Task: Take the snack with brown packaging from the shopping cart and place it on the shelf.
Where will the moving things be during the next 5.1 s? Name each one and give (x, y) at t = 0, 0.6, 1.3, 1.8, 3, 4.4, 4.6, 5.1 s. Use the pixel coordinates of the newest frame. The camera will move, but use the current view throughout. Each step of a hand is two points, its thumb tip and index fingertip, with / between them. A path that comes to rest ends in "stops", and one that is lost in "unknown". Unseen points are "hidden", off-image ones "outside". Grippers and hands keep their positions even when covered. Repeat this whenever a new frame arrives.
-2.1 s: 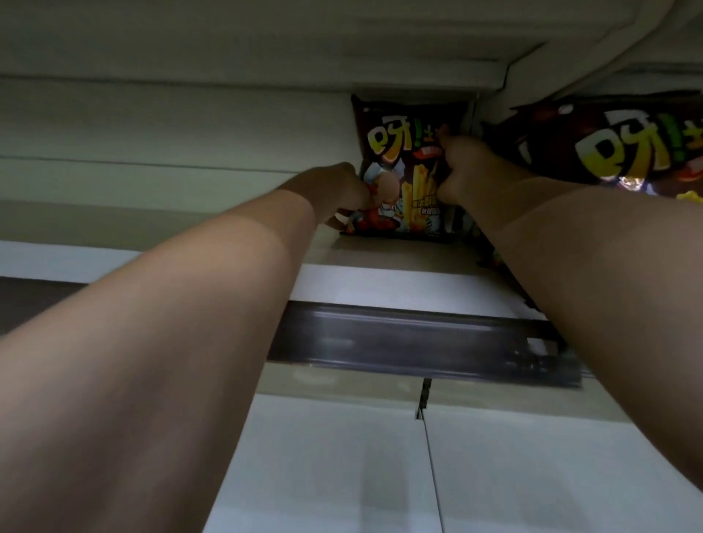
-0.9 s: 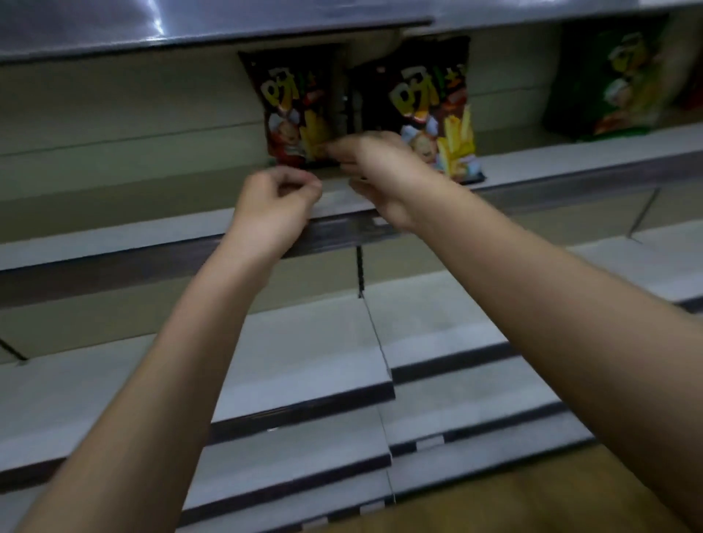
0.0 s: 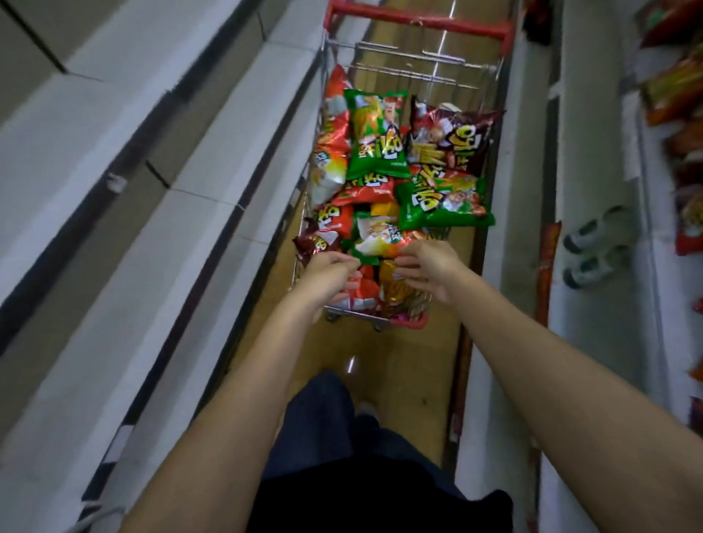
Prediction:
brown snack bag: (317, 244) (329, 255) (322, 209) (337, 184) (353, 145) hidden hidden hidden
left hand: (358, 259)/(361, 263) (344, 224)/(324, 216) (323, 215)/(308, 185) (325, 202)/(327, 156) (344, 187)/(335, 177) unknown
right hand: (405, 248)/(397, 252) (374, 216)/(372, 226) (364, 189)/(357, 216) (361, 172)/(360, 187) (357, 100)/(356, 110) unknown

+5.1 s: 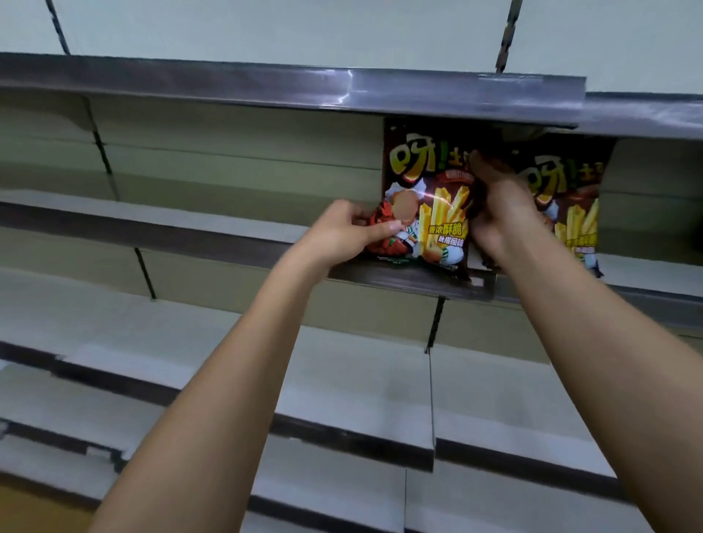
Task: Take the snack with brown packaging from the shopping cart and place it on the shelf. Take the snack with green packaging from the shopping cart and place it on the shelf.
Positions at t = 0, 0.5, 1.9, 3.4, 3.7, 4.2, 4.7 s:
brown snack bag: (428, 196) (431, 180) (445, 187) stops
left hand: (402, 226)/(389, 227) (414, 209)/(400, 210) (569, 254)/(569, 253) unknown
right hand: (464, 159)/(465, 156) (461, 148)/(462, 145) (606, 253)/(583, 248) unknown

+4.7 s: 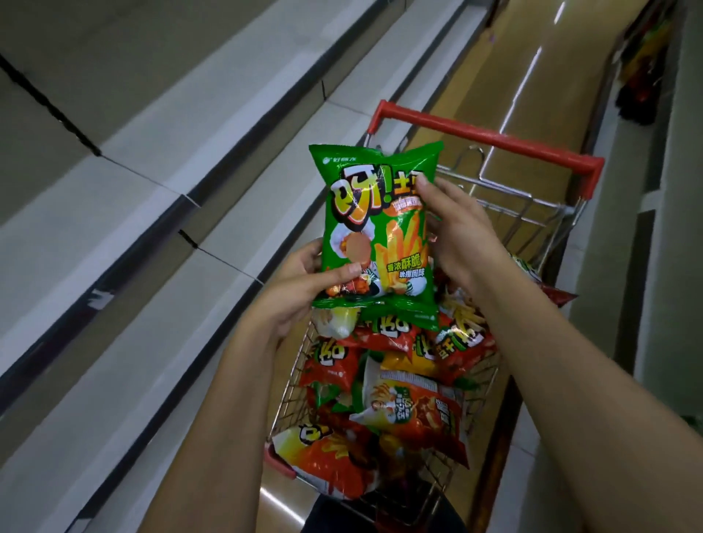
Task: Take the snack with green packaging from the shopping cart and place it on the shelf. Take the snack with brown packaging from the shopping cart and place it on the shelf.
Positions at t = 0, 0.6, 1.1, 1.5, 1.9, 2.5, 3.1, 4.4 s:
green snack bag: (377, 229) outside hidden hidden hidden outside outside outside
brown snack bag: (538, 288) hidden hidden hidden hidden hidden hidden (500, 311)

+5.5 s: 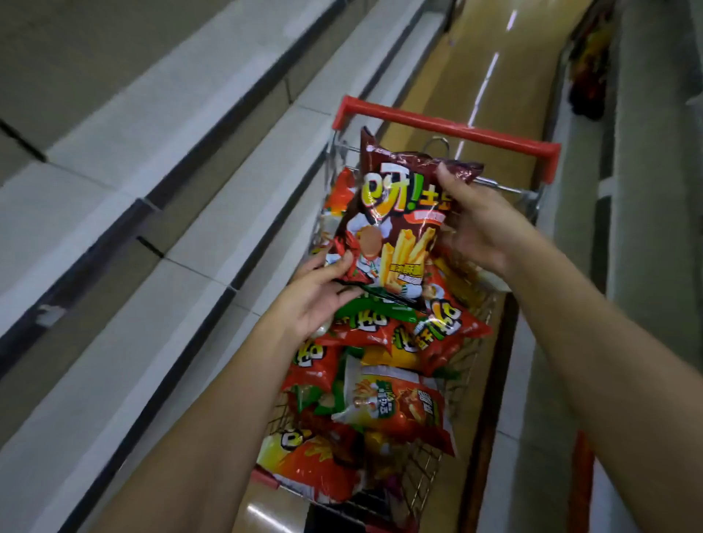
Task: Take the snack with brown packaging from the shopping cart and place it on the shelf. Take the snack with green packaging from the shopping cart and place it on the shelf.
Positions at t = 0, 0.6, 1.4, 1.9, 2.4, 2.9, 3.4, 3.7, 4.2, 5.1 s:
brown snack bag: (398, 223) outside hidden hidden hidden hidden hidden hidden hidden hidden
green snack bag: (373, 306) (373, 306) (373, 306) (373, 306) (373, 306) (373, 306) (373, 306) (373, 306) (373, 306) (384, 259)
left hand: (362, 258)/(361, 250) outside unknown
right hand: (432, 173)/(423, 181) outside unknown

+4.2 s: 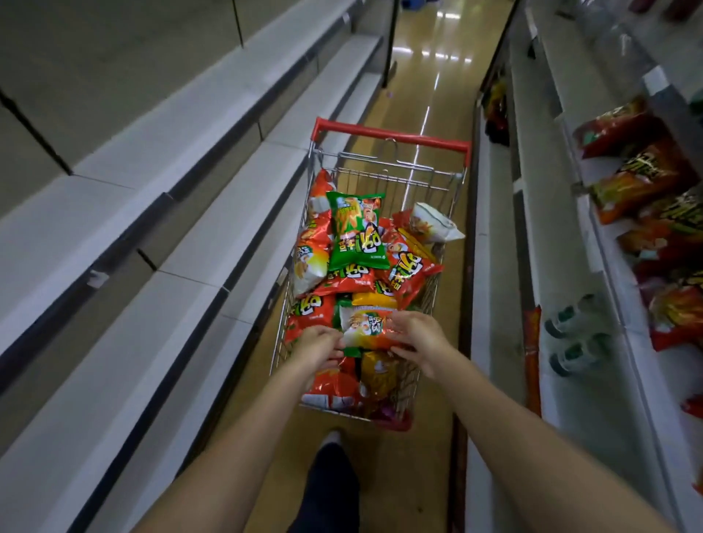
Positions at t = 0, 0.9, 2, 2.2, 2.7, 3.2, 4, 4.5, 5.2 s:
green snack bag: (357, 231) (359, 225) (361, 229) (354, 222) (315, 151) (31, 56) hidden hidden hidden
left hand: (337, 334)/(343, 335) (369, 236)/(330, 232) (366, 259)/(355, 265) (361, 254)/(354, 257) (311, 199)/(316, 200) (45, 176)/(83, 183) unknown
right hand: (393, 317)/(387, 318) (365, 190)/(382, 183) (365, 200)/(358, 215) (358, 187)/(352, 199) (319, 114)/(312, 125) outside unknown

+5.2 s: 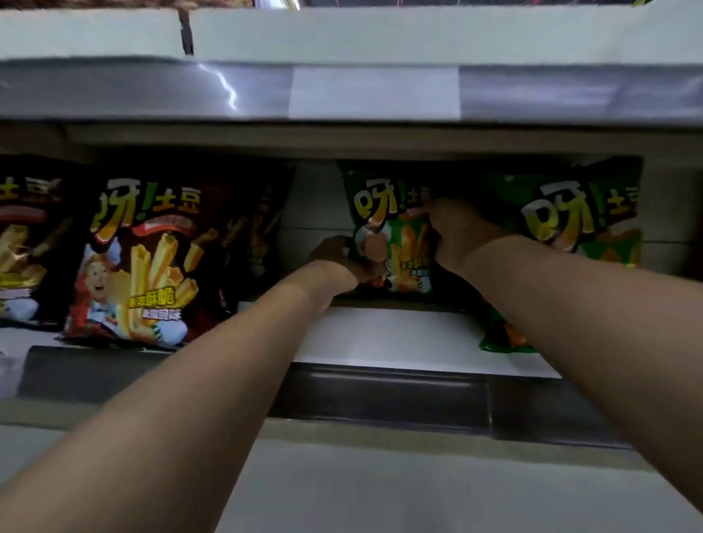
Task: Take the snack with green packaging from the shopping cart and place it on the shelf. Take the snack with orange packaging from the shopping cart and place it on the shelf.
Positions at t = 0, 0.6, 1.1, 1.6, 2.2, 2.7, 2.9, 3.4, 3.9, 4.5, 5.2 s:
green snack bag: (393, 231) (393, 225) (394, 213) (507, 218) hidden hidden hidden hidden hidden hidden hidden
left hand: (384, 267)/(367, 251) (384, 255)/(357, 230) (386, 253)/(347, 236) (572, 507)/(572, 497) unknown
right hand: (417, 193)/(416, 197) (416, 203)/(405, 206) (409, 204)/(400, 212) outside/(677, 451) unknown

